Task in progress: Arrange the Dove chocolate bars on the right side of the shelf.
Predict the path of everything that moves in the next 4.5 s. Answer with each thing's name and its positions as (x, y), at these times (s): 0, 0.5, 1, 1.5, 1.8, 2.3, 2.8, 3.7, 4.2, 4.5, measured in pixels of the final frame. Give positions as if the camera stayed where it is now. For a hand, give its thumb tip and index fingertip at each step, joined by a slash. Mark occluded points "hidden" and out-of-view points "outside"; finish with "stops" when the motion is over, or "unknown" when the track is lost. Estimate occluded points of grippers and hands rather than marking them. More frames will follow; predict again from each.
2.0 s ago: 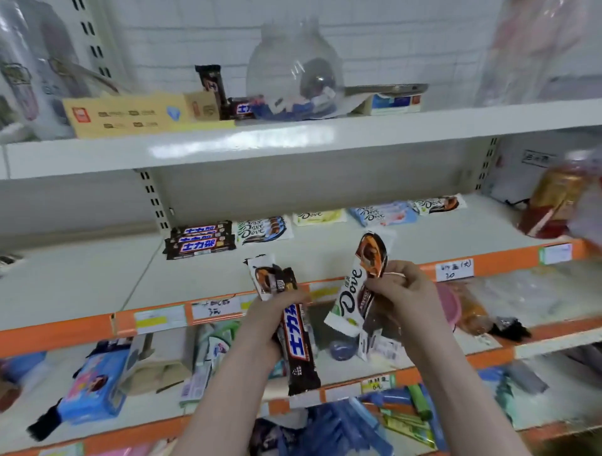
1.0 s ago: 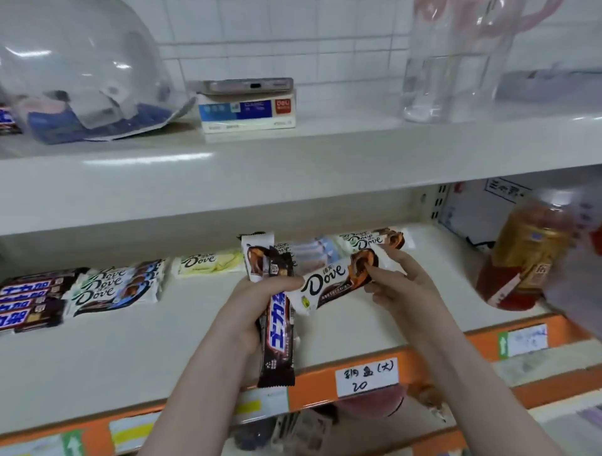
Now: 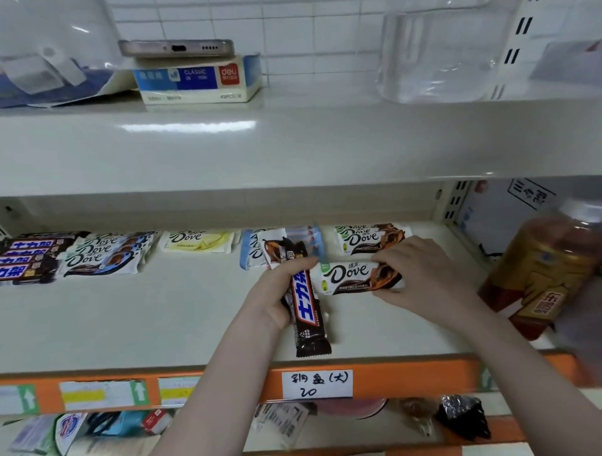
white and brown Dove bar: (359, 275) (372, 250) (377, 248) (374, 249) (372, 248) (378, 247) stops
Snickers bar: (305, 301) (301, 301) (303, 300) (302, 299) (310, 297) (322, 288) (246, 293) outside outside outside
white and brown Dove bar: (277, 256) (272, 257) (274, 255) (273, 257) (287, 286) (293, 284) (215, 309) outside outside outside
left hand: (323, 267)/(321, 270) (316, 266)/(312, 269) (318, 268)/(314, 270) (319, 265)/(315, 269) (301, 249)/(309, 255) (305, 249)/(309, 255) (244, 286)/(246, 277) outside outside outside
right hand: (372, 289)/(370, 261) (385, 244)/(385, 234) (390, 245)/(390, 236) (390, 249)/(386, 235) (371, 251)/(372, 236) (336, 303)/(332, 284) (261, 300)/(260, 289) (25, 253)/(3, 258) outside outside

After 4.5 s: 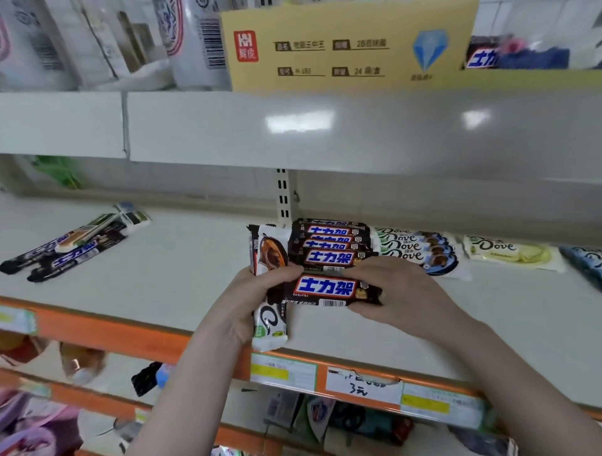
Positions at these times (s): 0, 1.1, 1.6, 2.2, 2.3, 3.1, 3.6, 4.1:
Snickers bar: (327, 288) (332, 267) stops
white and brown Dove bar: (272, 287) (269, 266) (266, 259) (277, 253) (275, 254) (279, 264) (530, 316) outside
left hand: (305, 275)/(304, 273) (288, 251)/(289, 251) (285, 243)/(282, 242) (299, 239)/(297, 236) (297, 240)/(295, 237) (300, 241)/(298, 240) (549, 291)/(542, 292) outside
right hand: (348, 306)/(335, 273) (350, 275)/(348, 247) (349, 285)/(351, 261) (346, 273)/(352, 246) (346, 273)/(353, 248) (376, 280)/(380, 266) outside outside

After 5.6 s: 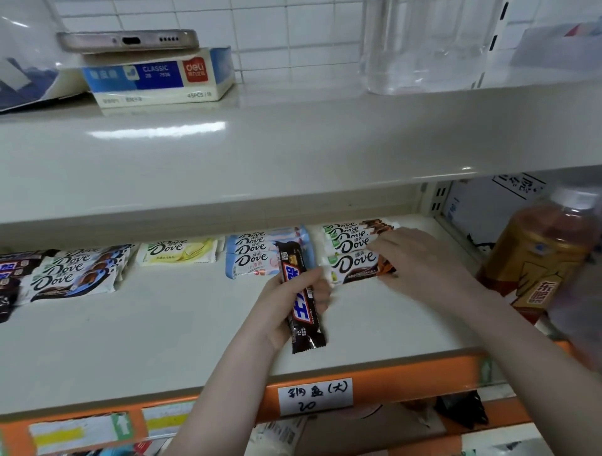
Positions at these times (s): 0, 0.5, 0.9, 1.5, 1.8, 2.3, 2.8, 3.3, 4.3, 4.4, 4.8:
white and brown Dove bar: (362, 263) (367, 252) (366, 253) (364, 254) (363, 254) (371, 255) (371, 255) hidden hidden hidden hidden
Snickers bar: (300, 297) (294, 297) (296, 296) (296, 296) (296, 296) (289, 307) (88, 416) outside outside outside outside
left hand: (329, 276)/(324, 276) (319, 277)/(315, 274) (320, 278)/(315, 275) (320, 278)/(317, 274) (317, 274)/(316, 272) (295, 294)/(310, 286) (161, 381)/(177, 365) outside outside outside outside
right hand: (378, 266)/(366, 248) (379, 252)/(373, 237) (382, 255)/(369, 238) (383, 257)/(369, 243) (383, 257)/(369, 242) (361, 276)/(353, 257) (201, 317)/(197, 299) outside outside outside outside

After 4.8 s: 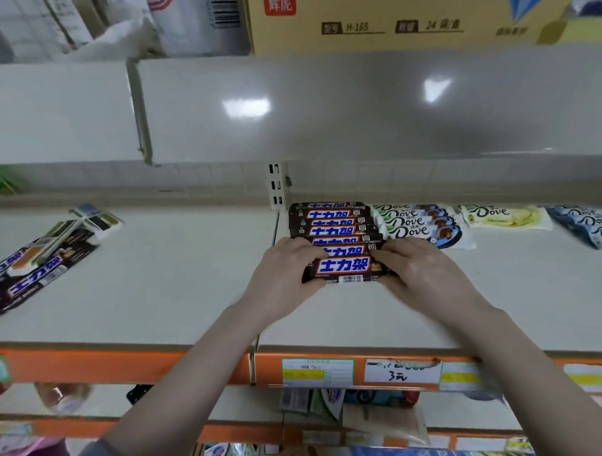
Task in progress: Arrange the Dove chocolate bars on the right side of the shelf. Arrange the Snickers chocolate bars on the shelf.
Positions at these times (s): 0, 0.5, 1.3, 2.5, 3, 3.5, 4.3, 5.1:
Snickers bar: (344, 267) (345, 265) (331, 267) stops
white and blue Dove bar: (97, 218) (97, 218) (97, 218) (97, 220) (102, 235) (98, 249) (76, 271) (323, 293)
Snickers bar: hidden hidden hidden (43, 267) (43, 276) (31, 279) (14, 277) (252, 312)
bunch of Snickers and Dove bars: (42, 259) (42, 259) (42, 259) (30, 258) (31, 263) (29, 262) (6, 273) (278, 312)
left hand: (330, 276)/(326, 250) (326, 274)/(319, 244) (46, 282)/(8, 256) (49, 268)/(34, 248) (51, 273)/(38, 259) (39, 278)/(20, 255) (25, 267)/(40, 268) (273, 274)/(290, 273)
right hand: (381, 277)/(378, 254) (377, 276)/(377, 251) (126, 266)/(140, 252) (98, 226)/(121, 213) (110, 249)/(119, 240) (105, 263)/(113, 245) (101, 277)/(88, 269) (334, 311)/(328, 295)

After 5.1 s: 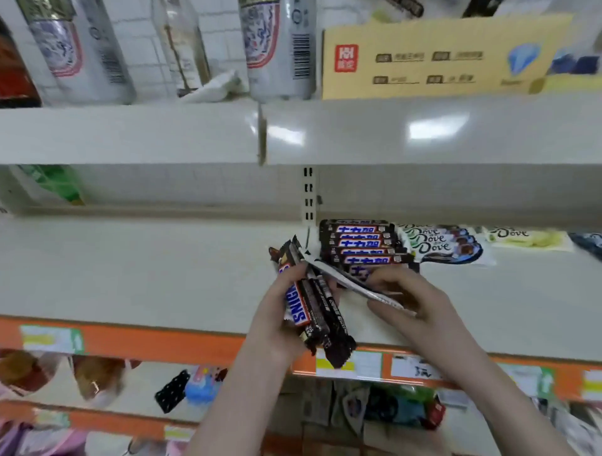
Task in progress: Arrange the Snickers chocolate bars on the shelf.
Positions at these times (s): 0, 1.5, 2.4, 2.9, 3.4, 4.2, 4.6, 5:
white and blue Dove bar: (359, 285) (496, 272) (456, 258) (455, 258) (466, 259) stops
Snickers bar: (296, 301) (471, 307) (435, 290) (422, 287) (483, 282) outside outside (554, 283)
bunch of Snickers and Dove bars: (318, 303) (504, 313) (462, 296) (449, 294) (507, 294) outside outside (539, 296)
left hand: (316, 268)/(328, 270) (491, 273)/(480, 281) (459, 259)/(444, 263) (430, 251)/(432, 255) (498, 252)/(491, 259) outside outside (521, 241)/(521, 251)
right hand: (368, 305)/(364, 287) (513, 282)/(494, 256) (472, 271)/(460, 250) (474, 269)/(462, 253) (548, 261)/(531, 245) outside outside (597, 326)/(569, 275)

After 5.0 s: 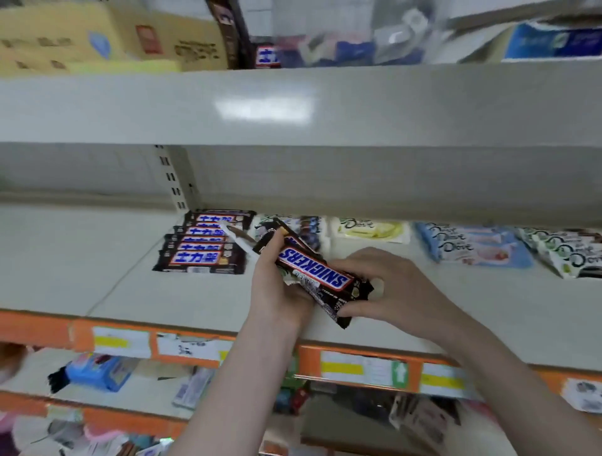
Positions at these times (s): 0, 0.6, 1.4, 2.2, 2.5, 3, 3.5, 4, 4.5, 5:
Snickers bar: (315, 269) (131, 256) (143, 254) (145, 222) (146, 234) (157, 259) (183, 271) (172, 268) (142, 265) (142, 265)
Snickers bar: hidden (131, 260) (121, 251) (125, 253) (125, 252) (131, 258) (119, 260) (140, 259) (155, 260) (174, 244)
bunch of Snickers and Dove bars: (299, 280) (126, 267) (116, 258) (121, 265) (122, 263) (127, 268) (115, 270) (133, 268) (140, 255) (129, 264)
left hand: (288, 228)/(312, 239) (135, 226)/(142, 234) (131, 233)/(129, 233) (136, 244)/(157, 236) (137, 245)/(155, 236) (143, 246)/(152, 242) (133, 249)/(134, 248) (140, 246)/(156, 242) (163, 246)/(167, 238) (148, 254)/(159, 239)
right hand: (334, 309)/(319, 261) (190, 247)/(166, 241) (170, 267)/(169, 259) (162, 239)/(178, 233) (190, 221)/(204, 198) (187, 281)/(185, 251) (212, 285)/(208, 259) (205, 269)/(203, 246) (167, 215)/(173, 215) (208, 223)/(210, 215)

